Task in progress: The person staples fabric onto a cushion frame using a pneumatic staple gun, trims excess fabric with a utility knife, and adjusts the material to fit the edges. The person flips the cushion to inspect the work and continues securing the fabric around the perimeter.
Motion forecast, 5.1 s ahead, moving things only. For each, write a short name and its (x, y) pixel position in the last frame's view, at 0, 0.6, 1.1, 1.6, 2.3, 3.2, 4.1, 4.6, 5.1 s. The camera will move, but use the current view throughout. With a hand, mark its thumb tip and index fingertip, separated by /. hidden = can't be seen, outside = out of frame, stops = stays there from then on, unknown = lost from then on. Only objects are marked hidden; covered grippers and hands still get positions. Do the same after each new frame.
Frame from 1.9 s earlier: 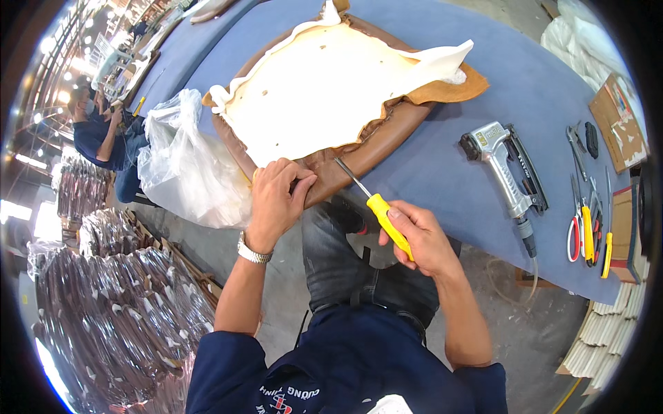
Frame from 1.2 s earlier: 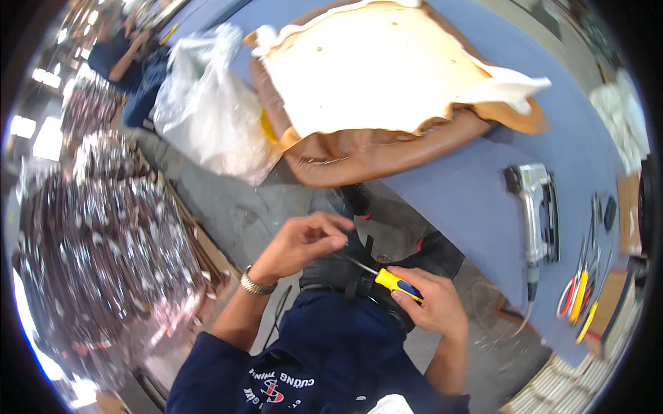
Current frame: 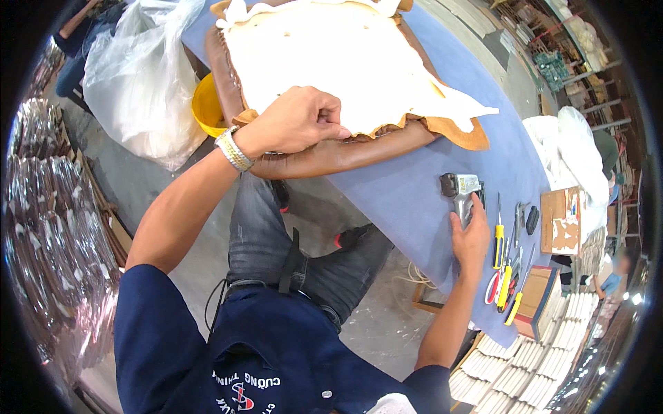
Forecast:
brown leather seat cushion: (326, 75) (325, 81) (323, 89) (320, 83) (324, 87) (324, 80) (323, 82) (320, 93) (327, 80)
silver pneumatic staple gun: (464, 202) (377, 225) (352, 205) (356, 215) (364, 202) (391, 212) (393, 199) (386, 199) (482, 212)
left hand: (345, 136)/(324, 130) (322, 140)/(304, 136) (327, 144)/(312, 139) (317, 140)/(298, 131) (337, 146)/(318, 141) (339, 141)/(323, 136) (338, 143)/(319, 137) (336, 144)/(315, 139) (332, 118)/(321, 114)
right hand: (457, 213)/(476, 194) (358, 244)/(380, 218) (331, 236)/(344, 218) (333, 242)/(342, 228) (342, 229)/(350, 211) (373, 231)/(385, 200) (376, 216)/(384, 188) (363, 214)/(368, 201) (475, 220)/(489, 210)

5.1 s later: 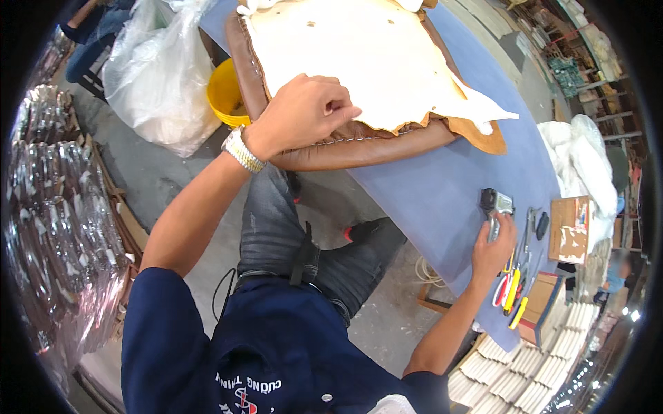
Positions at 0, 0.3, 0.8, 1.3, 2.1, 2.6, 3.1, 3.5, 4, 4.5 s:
brown leather seat cushion: (347, 70) (345, 70) (344, 64) (354, 75) (551, 61) (535, 67) (492, 38) (501, 53) (606, 165) (585, 155)
silver pneumatic staple gun: (495, 212) (493, 234) stops
yellow and blue screwdriver: (510, 242) (510, 242) (510, 242) (510, 242) (510, 242) (510, 242) (510, 242) (510, 242) (507, 243) (577, 281)
left hand: (353, 109)/(341, 105) (244, 106)/(228, 85) (229, 144)/(240, 131) (198, 100)/(213, 80) (568, 203)/(598, 106) unknown
right hand: (489, 220)/(503, 210) (473, 127)/(476, 125) (486, 108)/(475, 98) (480, 177)/(465, 165) (486, 190)/(478, 171) (474, 197)/(463, 174) (453, 181)/(443, 175) (459, 181)/(444, 176) (508, 246)/(512, 246) (573, 270)/(582, 273)

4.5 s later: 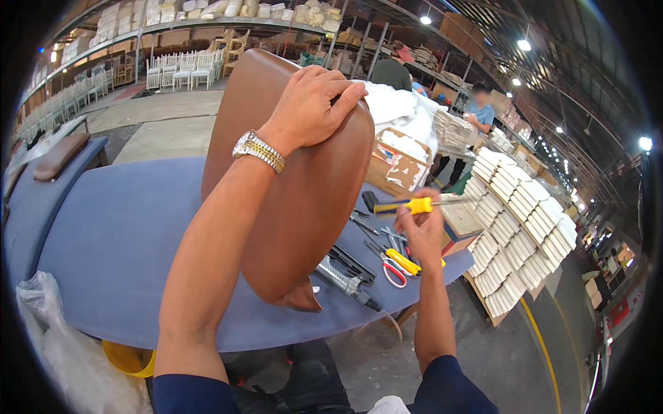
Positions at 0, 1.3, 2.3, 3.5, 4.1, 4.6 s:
brown leather seat cushion: (290, 176) (267, 186) (155, 261) (143, 289) (163, 289) (161, 300)
silver pneumatic staple gun: (344, 274) (344, 274) (344, 274) (344, 274) (344, 274) (323, 259)
yellow and blue screwdriver: (412, 206) (410, 200) (355, 248) stops
left hand: (359, 95)/(356, 95) (306, 78)/(305, 76) (208, 330)/(193, 286) (127, 298)/(131, 268) (211, 331)/(194, 319) (212, 330)/(204, 330)
right hand: (400, 208)/(411, 196) (399, 194)/(397, 185) (276, 284)/(275, 277) (168, 292)/(155, 275) (189, 316)/(189, 314) (324, 269)/(326, 248)

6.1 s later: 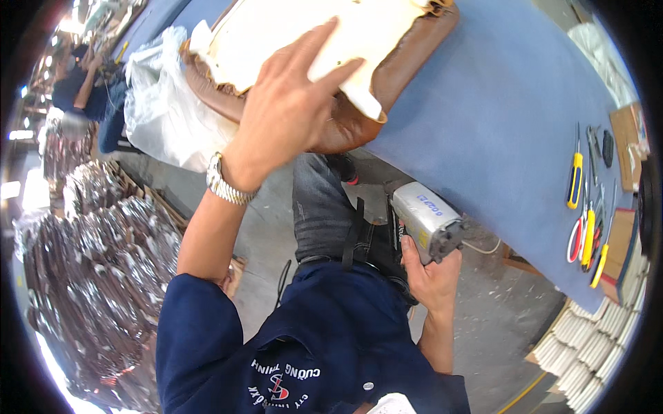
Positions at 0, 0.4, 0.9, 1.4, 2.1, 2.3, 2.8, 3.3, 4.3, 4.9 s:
brown leather seat cushion: (316, 47) (344, 38) (305, 53) (288, 63) (283, 68) (289, 56) (372, 59) (352, 53) (322, 77) (326, 68)
silver pneumatic staple gun: (423, 223) (402, 226) (396, 221) (376, 170) (405, 210) (406, 238) (424, 255) (432, 245) (425, 183) (453, 207)
left hand: (342, 106)/(371, 62) (361, 135)/(334, 101) (312, 125)/(298, 121) (323, 114)/(317, 106) (242, 99)/(237, 82) (276, 81)/(277, 83) (387, 140)/(387, 90) (404, 137)/(391, 113) (387, 117)/(384, 109) (395, 115)/(383, 109)
right hand: (401, 240)/(405, 229) (394, 250)/(411, 221) (381, 247)/(391, 222) (358, 201)/(358, 178) (386, 231)/(390, 214) (387, 257)/(395, 243) (409, 273)/(423, 254) (401, 267)/(415, 250) (394, 199)/(400, 184) (417, 226)/(434, 194)

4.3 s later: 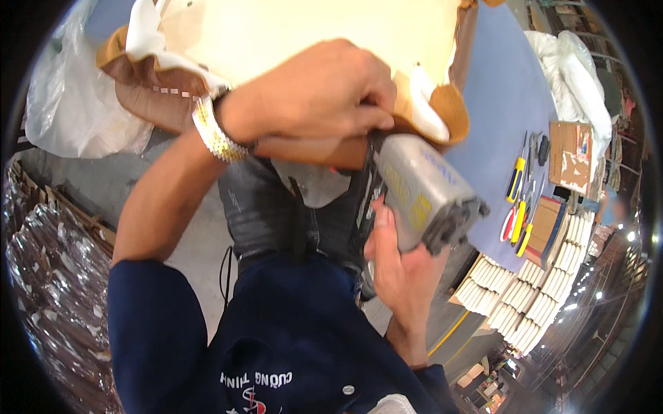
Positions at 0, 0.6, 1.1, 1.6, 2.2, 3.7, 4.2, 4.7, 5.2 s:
brown leather seat cushion: (300, 47) (309, 36) (311, 38) (327, 39) (303, 48) (305, 49) (304, 46) (356, 36) (321, 33)
silver pneumatic staple gun: (414, 197) (433, 216) (433, 201) (428, 234) (431, 211) (416, 218) (411, 211) (395, 237) (402, 226)
left hand: (383, 118)/(378, 106) (391, 117)/(374, 105) (378, 117)/(363, 103) (403, 131)/(382, 104) (403, 121)/(381, 109) (388, 129)/(359, 121) (375, 133)/(357, 120) (394, 137)/(346, 122) (396, 117)/(350, 121)
right hand: (385, 214)/(387, 195) (399, 235)/(414, 201) (399, 222)/(407, 193) (395, 248)/(408, 220) (385, 230)/(406, 199) (375, 240)/(396, 206) (377, 235)/(386, 210) (367, 261)/(373, 244) (360, 248)/(373, 227)

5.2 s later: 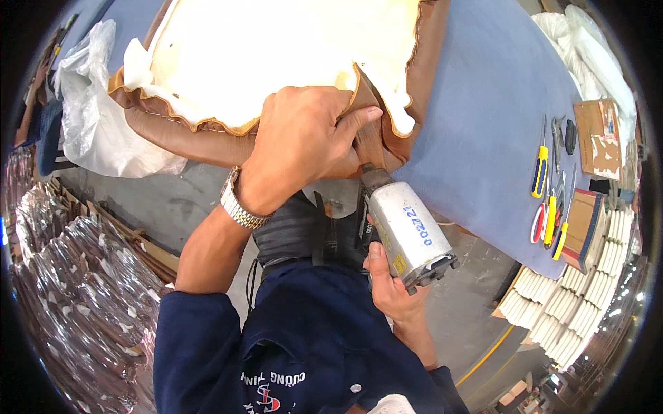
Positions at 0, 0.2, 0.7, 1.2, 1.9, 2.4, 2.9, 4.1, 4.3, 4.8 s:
brown leather seat cushion: (285, 54) (286, 61) (275, 68) (282, 42) (273, 24) (278, 24) (276, 27) (287, 18) (285, 19) (291, 17)
silver pneumatic staple gun: (406, 230) (406, 228) (411, 204) (513, 137) (513, 156) stops
yellow and blue screwdriver: (541, 166) (541, 166) (541, 166) (541, 166) (563, 170) (406, 203) (392, 164) (364, 192) (347, 189) (381, 247)
left hand: (374, 117)/(329, 127) (375, 121)/(332, 131) (370, 127)/(333, 134) (266, 109)/(251, 99) (275, 73)/(266, 75) (322, 79)/(299, 66) (302, 80)/(290, 71) (308, 84)/(304, 71) (301, 84)/(300, 75) (328, 111)/(314, 84)
right hand: (363, 253)/(376, 232) (367, 247)/(378, 223) (379, 227)/(383, 206) (514, 151)/(528, 136) (552, 182)/(559, 173) (405, 225)/(411, 186) (407, 204)/(403, 156) (376, 177)/(343, 171) (362, 176)/(331, 166) (387, 247)/(393, 225)

